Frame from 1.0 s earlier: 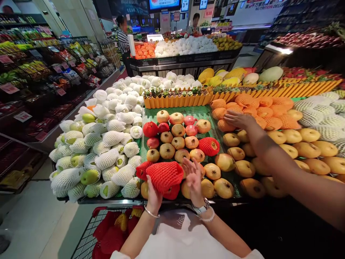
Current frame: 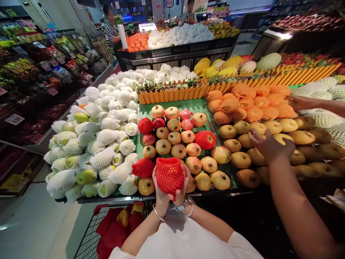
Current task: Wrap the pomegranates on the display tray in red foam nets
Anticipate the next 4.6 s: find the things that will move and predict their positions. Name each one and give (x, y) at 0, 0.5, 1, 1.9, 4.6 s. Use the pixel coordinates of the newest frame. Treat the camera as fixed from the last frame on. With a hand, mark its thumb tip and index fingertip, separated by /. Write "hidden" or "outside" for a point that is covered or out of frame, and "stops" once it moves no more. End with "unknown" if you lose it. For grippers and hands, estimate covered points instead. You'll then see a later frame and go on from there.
yellowish pomegranate: (170, 175) (166, 180) (163, 185) (162, 164) (160, 158)
red foam net: (170, 176) (166, 180) (162, 185) (161, 164) (160, 158)

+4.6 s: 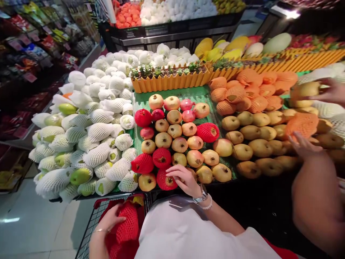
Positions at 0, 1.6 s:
red foam net: (127, 219) (179, 181)
left hand: (126, 217)/(127, 206) (149, 191)/(154, 171)
right hand: (173, 177)/(166, 177) (195, 188)/(187, 182)

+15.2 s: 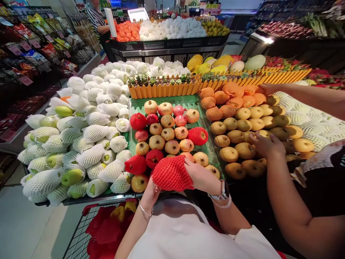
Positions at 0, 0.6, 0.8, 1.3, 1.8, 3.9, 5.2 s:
red foam net: (172, 173) (175, 170) (178, 168) (168, 172) (173, 166) (176, 172) (170, 178)
yellow-pink pomegranate: (170, 174) (173, 170) (176, 168) (167, 171) (172, 167) (178, 172) (170, 178)
left hand: (159, 174)/(160, 172) (156, 172)/(161, 167) (169, 181)/(167, 168) (157, 175)/(161, 167) (160, 171)/(166, 167) (162, 165)/(171, 160) (161, 163)/(166, 163)

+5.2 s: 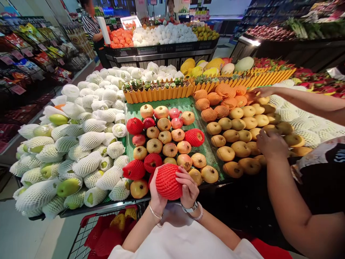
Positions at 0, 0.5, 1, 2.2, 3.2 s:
red foam net: (169, 181) (168, 180) (178, 178) (210, 147) (212, 152)
yellow-pink pomegranate: (169, 181) (168, 180) (178, 178) (210, 147) (212, 152)
left hand: (159, 167)/(165, 167) (158, 168)/(162, 160) unknown
right hand: (184, 184)/(175, 180) (181, 182)/(173, 171) (185, 190)/(185, 159) (205, 149)/(215, 140) (207, 164)/(218, 147)

